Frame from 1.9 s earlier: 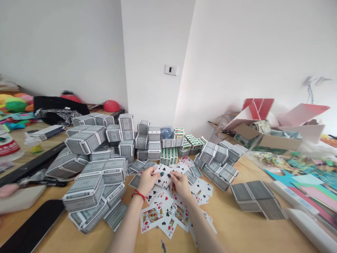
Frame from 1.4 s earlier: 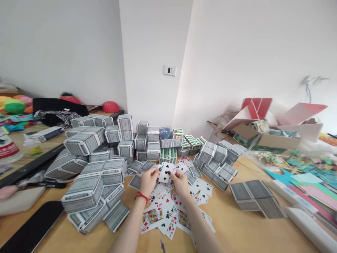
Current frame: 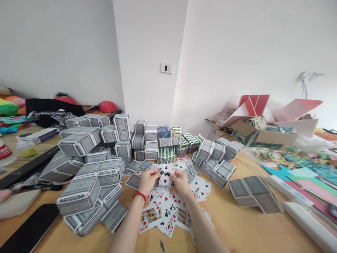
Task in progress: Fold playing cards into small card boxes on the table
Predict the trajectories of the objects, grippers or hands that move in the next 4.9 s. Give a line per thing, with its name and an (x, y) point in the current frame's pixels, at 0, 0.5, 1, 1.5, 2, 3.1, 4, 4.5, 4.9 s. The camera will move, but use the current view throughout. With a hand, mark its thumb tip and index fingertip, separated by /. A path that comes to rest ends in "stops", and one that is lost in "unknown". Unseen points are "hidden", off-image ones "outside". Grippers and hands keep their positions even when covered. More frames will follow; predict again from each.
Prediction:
club playing cards with gray backs: (165, 175) (165, 177) (164, 178) (164, 175) (168, 175) (165, 177) (166, 177) (163, 182) (161, 186)
left hand: (163, 172)/(163, 174) (159, 171)/(159, 176) (159, 171)/(160, 178) (159, 171)/(160, 175) (165, 175)/(166, 177) (162, 172)/(163, 177) (160, 173)/(164, 169) (158, 173)/(159, 175) (158, 175)/(158, 179)
right hand: (169, 173)/(169, 177) (165, 176)/(168, 181) (164, 177)/(168, 182) (167, 175)/(167, 179) (169, 175)/(166, 174) (170, 173)/(166, 172) (171, 174)/(169, 170) (169, 173)/(167, 174) (163, 176)/(163, 180)

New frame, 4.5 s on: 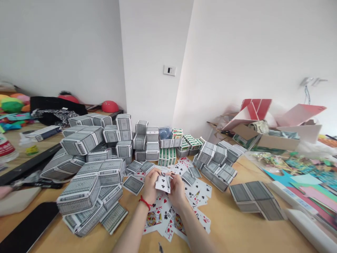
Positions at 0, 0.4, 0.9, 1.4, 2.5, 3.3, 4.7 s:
club playing cards with gray backs: (164, 183) (162, 188) (161, 186) (161, 183) (164, 183) (167, 175) (163, 176)
left hand: (159, 174)/(160, 177) (159, 176)/(159, 181) (162, 174)/(162, 176) (162, 173)/(161, 176) (161, 174)/(165, 174) (163, 172)/(165, 171) (159, 173)/(163, 170)
right hand: (170, 175)/(168, 176) (164, 178)/(163, 182) (166, 177)/(166, 182) (167, 175)/(165, 179) (166, 176)/(168, 180) (174, 171)/(173, 174) (169, 175)/(168, 172)

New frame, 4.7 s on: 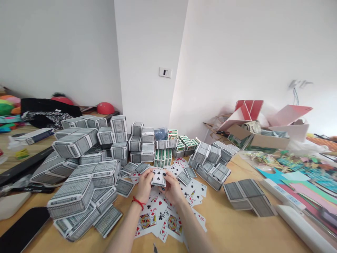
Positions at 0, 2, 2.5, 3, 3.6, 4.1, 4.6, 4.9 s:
club playing cards with gray backs: (158, 177) (156, 181) (156, 184) (158, 178) (162, 179) (163, 179) (162, 178) (162, 176)
left hand: (154, 174)/(159, 171) (154, 174)/(158, 174) (156, 176)/(153, 181) (154, 173)/(157, 170) (158, 175)/(159, 173) (157, 175)/(156, 173) (159, 186)/(157, 187) (160, 184)/(159, 168)
right hand: (164, 176)/(163, 173) (160, 177)/(159, 183) (161, 180)/(156, 183) (158, 178)/(158, 179) (166, 171)/(157, 176) (167, 170)/(157, 177) (164, 172)/(165, 178) (167, 171)/(166, 172)

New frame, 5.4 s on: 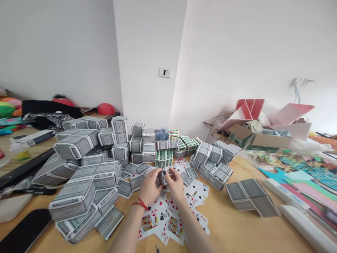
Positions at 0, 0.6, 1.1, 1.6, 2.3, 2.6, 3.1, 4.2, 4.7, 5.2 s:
left hand: (159, 185)/(163, 171) (159, 184)/(162, 170) (159, 184)/(163, 170) (161, 185)/(166, 169) (161, 175)/(163, 177) (161, 178)/(162, 180) (160, 181)/(160, 180) (167, 187)/(166, 171) (161, 185)/(165, 170) (160, 185)/(167, 171)
right hand: (167, 173)/(169, 168) (164, 175)/(167, 169) (164, 175)/(167, 170) (165, 175)/(164, 172) (161, 180)/(165, 171) (160, 185)/(164, 170) (159, 185)/(163, 172) (167, 182)/(167, 167) (168, 174)/(165, 178) (168, 175)/(164, 177)

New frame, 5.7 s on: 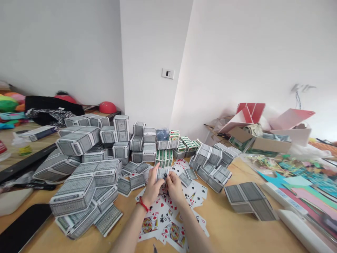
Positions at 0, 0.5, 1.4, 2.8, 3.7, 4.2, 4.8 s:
club playing cards with gray backs: (163, 174) (160, 175) (164, 145) stops
left hand: (160, 179)/(161, 165) (155, 170)/(155, 175) (149, 176)/(154, 173) (153, 176)/(156, 176) (154, 171)/(154, 170) (159, 174)/(157, 185) (156, 172)/(156, 176)
right hand: (166, 175)/(163, 176) (161, 176)/(160, 179) (165, 177)/(172, 166) (159, 189)/(158, 179) (179, 171)/(178, 174) (168, 174)/(167, 175) (167, 173)/(165, 176)

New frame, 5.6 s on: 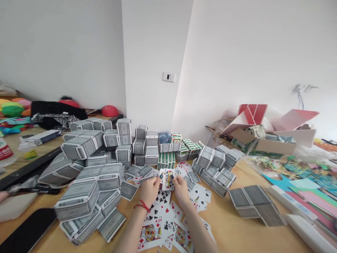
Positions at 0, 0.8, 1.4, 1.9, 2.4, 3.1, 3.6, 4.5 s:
left hand: (160, 177)/(159, 188) (165, 180)/(165, 177) (165, 180)/(166, 180) (163, 180)/(163, 184) (162, 180)/(159, 185) (159, 177)/(162, 183) (160, 178)/(161, 180) (158, 177)/(161, 180)
right hand: (172, 176)/(171, 181) (171, 177)/(169, 179) (170, 178)/(170, 181) (169, 180)/(169, 179) (167, 181)/(171, 182) (166, 181)/(168, 183) (167, 181)/(167, 186) (169, 176)/(165, 178)

